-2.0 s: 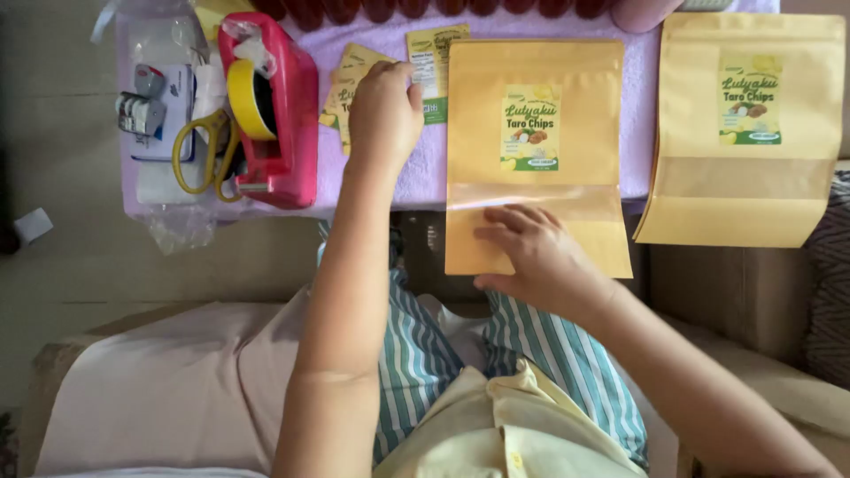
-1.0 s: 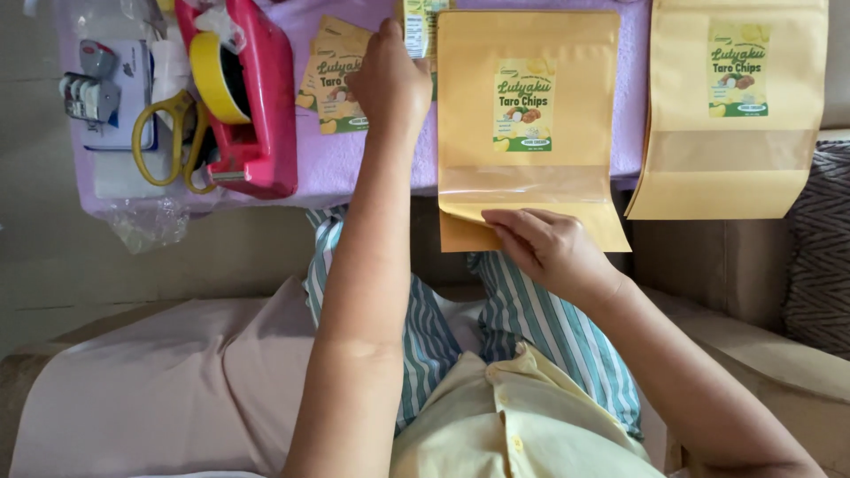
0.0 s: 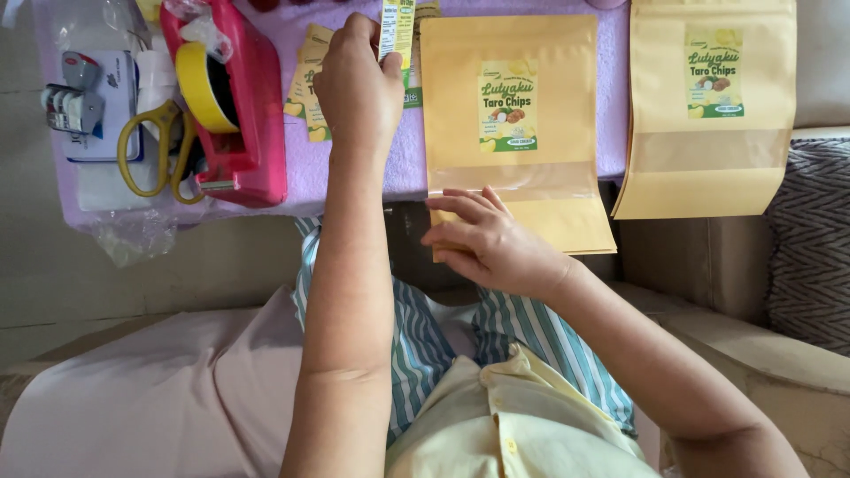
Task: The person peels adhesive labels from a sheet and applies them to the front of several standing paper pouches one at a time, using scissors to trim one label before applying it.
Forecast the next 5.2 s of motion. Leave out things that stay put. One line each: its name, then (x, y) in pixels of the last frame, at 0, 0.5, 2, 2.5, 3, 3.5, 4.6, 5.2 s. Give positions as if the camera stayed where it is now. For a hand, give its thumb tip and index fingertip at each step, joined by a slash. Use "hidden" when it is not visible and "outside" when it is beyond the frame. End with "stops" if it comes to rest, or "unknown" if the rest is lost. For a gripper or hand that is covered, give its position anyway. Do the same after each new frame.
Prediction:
yellow paper pouch with taro chips label: (515, 133) (520, 80) (522, 156) (513, 152) stops
nutrition facts label: (397, 29) (391, 18) (400, 25) (415, 25) (535, 108) (542, 142) (545, 150) (547, 138)
left hand: (386, 55)/(379, 44) (379, 57)/(372, 46) (396, 51)/(388, 48) (411, 56)/(398, 51) (520, 130)/(519, 121) (520, 104)/(514, 106) (509, 113)/(510, 122) (503, 114)/(504, 118)
right hand: (438, 251)/(428, 244) (562, 173)/(547, 184) (599, 228)/(624, 195) (464, 167)/(474, 101) (547, 78)/(556, 48) (530, 101)/(537, 100) (512, 115)/(522, 115) (519, 113)/(525, 107)

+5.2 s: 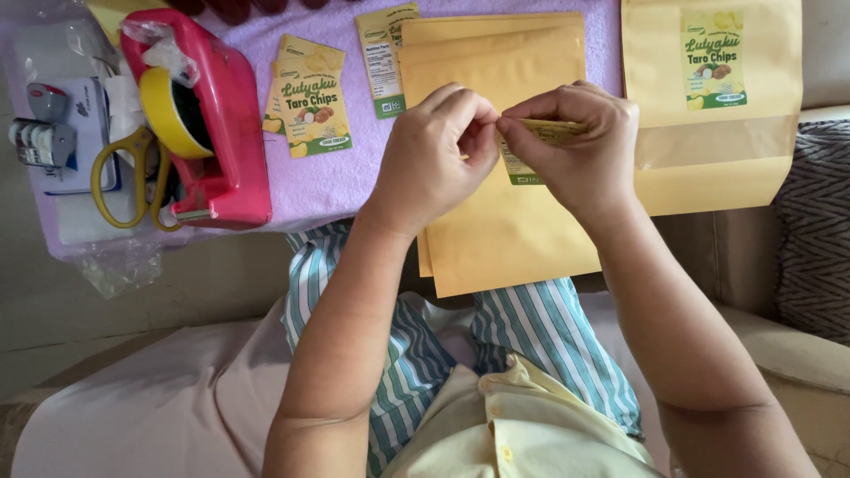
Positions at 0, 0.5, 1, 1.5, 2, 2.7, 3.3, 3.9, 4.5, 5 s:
nutrition facts label: (534, 149) (535, 159) (535, 163) (518, 99) (497, 79) (525, 77) (511, 70) (518, 151) (502, 125) (500, 128)
pale yellow label backing paper: hidden hidden hidden hidden hidden (473, 47) (504, 62) hidden hidden hidden
left hand: (485, 128)/(486, 133) (485, 128)/(488, 139) (489, 135)/(484, 144) (500, 124)/(488, 128) (486, 118)/(479, 128) (486, 93)/(468, 89) (477, 85)/(488, 59) (503, 137)/(495, 140) (479, 117)/(462, 103) (474, 120)/(469, 117)
right hand: (504, 123)/(509, 118) (500, 129)/(510, 125) (498, 136)/(509, 131) (514, 123)/(533, 83) (519, 116)/(516, 94) (531, 114)/(529, 113) (557, 120)/(555, 50) (504, 127)/(515, 136) (522, 107)/(537, 92) (519, 112)/(523, 108)

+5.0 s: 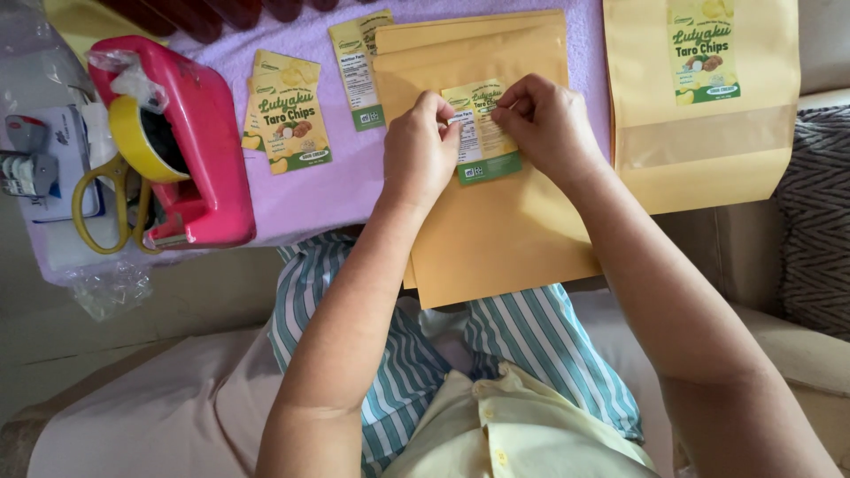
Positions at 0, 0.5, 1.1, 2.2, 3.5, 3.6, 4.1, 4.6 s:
nutrition facts label: (482, 131) (482, 132) (482, 132) (475, 107) (462, 132) (462, 132) (462, 132) (478, 137)
pale yellow label backing paper: hidden hidden hidden (482, 127) outside (5, 143) hidden hidden
left hand: (454, 125)/(448, 122) (451, 126)/(451, 120) (454, 139)/(465, 89) (444, 154)/(466, 120) outside (22, 184)/(12, 167) (68, 87)/(74, 47) (339, 108)/(346, 85)
right hand: (499, 115)/(504, 111) (497, 116)/(501, 112) (496, 130)/(476, 87) (481, 82)/(450, 82) (434, 166)/(429, 101) (432, 166)/(427, 100) (427, 177)/(431, 98) (463, 313)/(443, 237)

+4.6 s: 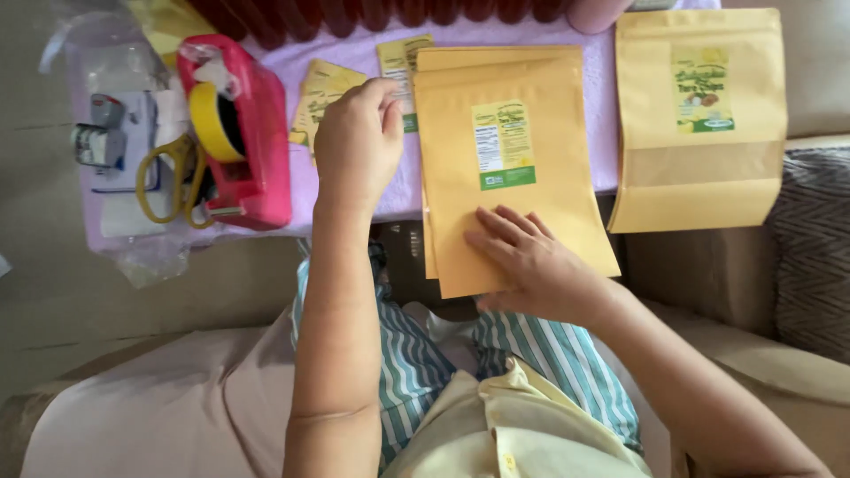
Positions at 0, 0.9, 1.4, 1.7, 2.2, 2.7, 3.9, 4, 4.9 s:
yellow paper pouch with taro chips label: (511, 177) (595, 139) (813, 115) (717, 118) (707, 120) stops
nutrition facts label: (503, 146) (537, 92) hidden hidden hidden hidden hidden hidden hidden
Lutyaku Taro Chips label: (327, 106) (327, 106) (327, 106) (327, 106) (327, 106) (340, 117) (501, 178) (507, 182) (500, 130)
left hand: (388, 108)/(395, 89) (370, 106)/(376, 91) (367, 104)/(375, 89) (373, 108)/(380, 101) (391, 95)/(367, 76) (349, 112)/(292, 66) (487, 140)/(491, 139) (485, 141)/(488, 138) (457, 121)/(453, 128)
right hand: (480, 305)/(466, 233) (690, 209)/(681, 212) (821, 219)/(824, 197) (734, 209)/(806, 215) (745, 209)/(809, 233) (719, 204)/(804, 191) (505, 144)/(522, 136) (502, 149)/(520, 142) (482, 189)/(480, 154)

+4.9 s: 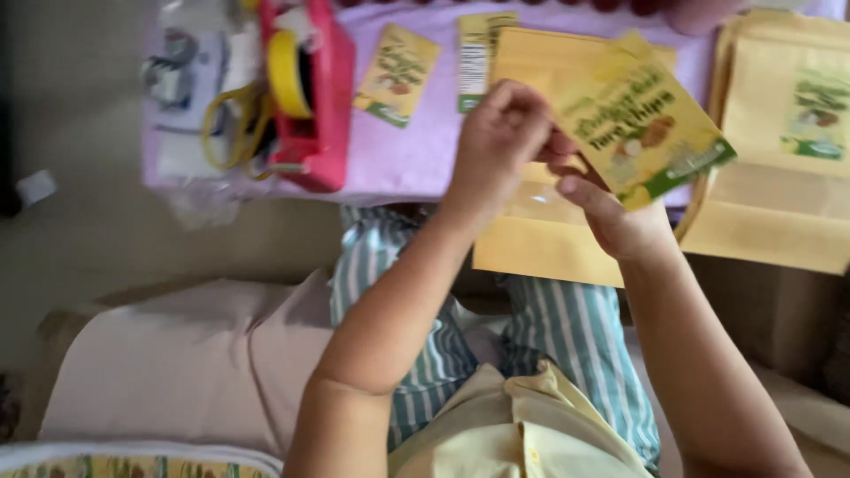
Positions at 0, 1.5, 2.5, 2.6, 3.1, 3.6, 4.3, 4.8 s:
Lutyaku Taro Chips label: (637, 122) outside outside outside outside outside outside outside
yellow-handled scissors: (243, 117) (437, 147) (528, 104) (530, 110) (532, 106) stops
left hand: (553, 108)/(545, 115) (483, 151)/(437, 92) (537, 159)/(519, 64) (524, 170)/(520, 72) (522, 165)/(520, 68) (520, 161)/(522, 67) (516, 160)/(521, 79) (519, 161)/(522, 88)
right hand: (561, 184)/(563, 147) (554, 71)/(554, 75) (589, 32)/(572, 47) (603, 20)/(580, 39) (596, 24)/(573, 45) (597, 20)/(571, 44) (597, 18)/(571, 44) (599, 10)/(571, 42)

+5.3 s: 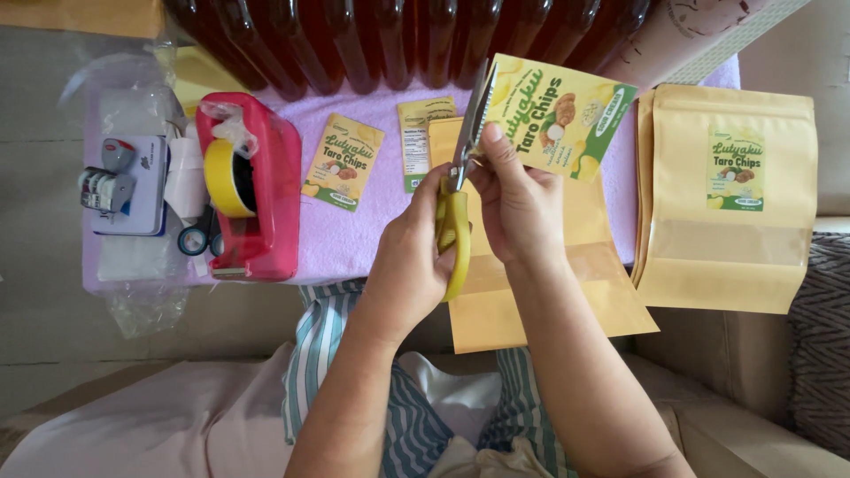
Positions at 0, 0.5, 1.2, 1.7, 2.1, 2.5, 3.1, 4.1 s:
Lutyaku Taro Chips label: (555, 117) (550, 119) (529, 129) (524, 128) (527, 126) (504, 135) (466, 124) (413, 108)
yellow-handled scissors: (457, 182) (455, 181) (445, 175) (414, 165) (365, 195) (362, 187) (328, 221) (328, 221)
left hand: (465, 233)/(447, 168) (467, 230)/(445, 168) (463, 219)/(435, 159) (448, 206)/(413, 163) (374, 227)/(350, 208) (371, 191)/(351, 164) (403, 139)/(399, 136) (355, 131)/(353, 125)
right hand: (487, 132)/(482, 139) (481, 132)/(479, 132) (457, 148)/(460, 142) (464, 141)/(458, 150) (472, 133)/(467, 152) (460, 147)/(460, 162) (483, 154)/(486, 162) (477, 172)/(478, 139)

